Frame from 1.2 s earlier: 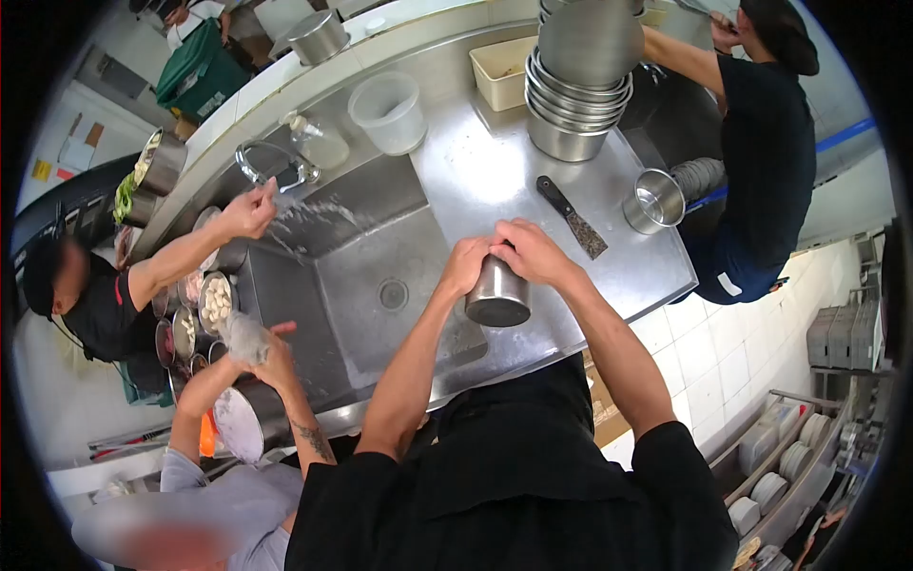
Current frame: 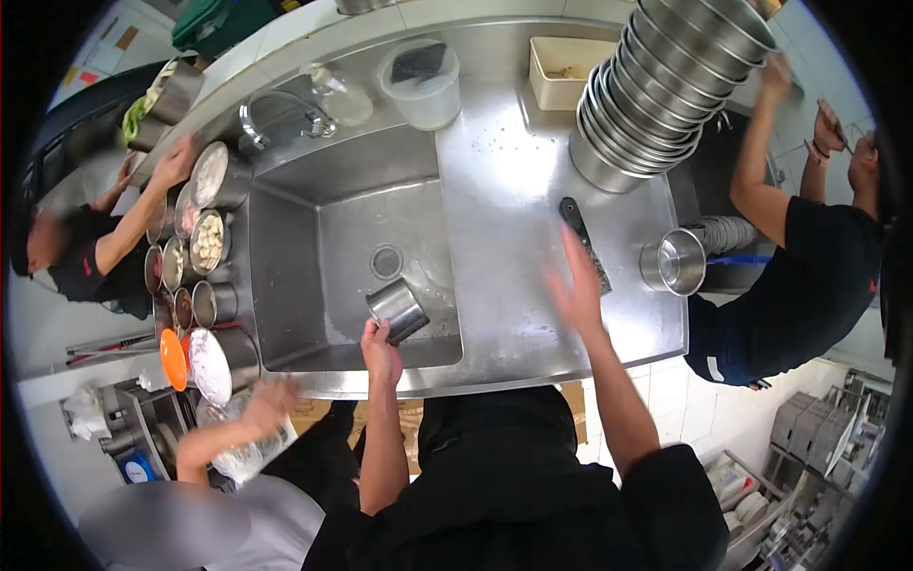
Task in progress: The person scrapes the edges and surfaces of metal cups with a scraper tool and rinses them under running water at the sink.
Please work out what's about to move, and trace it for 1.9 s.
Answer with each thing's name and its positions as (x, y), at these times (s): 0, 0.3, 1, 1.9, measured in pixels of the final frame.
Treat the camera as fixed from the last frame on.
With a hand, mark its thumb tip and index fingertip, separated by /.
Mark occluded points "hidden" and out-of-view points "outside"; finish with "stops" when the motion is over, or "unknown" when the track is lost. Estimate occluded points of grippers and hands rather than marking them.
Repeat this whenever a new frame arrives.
stainless steel cup: (398, 310) (375, 296) (318, 296) (361, 230)
left hand: (386, 321)/(387, 319) (363, 305)/(364, 295) (302, 302)/(305, 294) (368, 214)/(375, 207)
right hand: (546, 270)/(566, 227) (505, 312)/(543, 278) (295, 179)/(297, 155) (498, 243)/(544, 235)

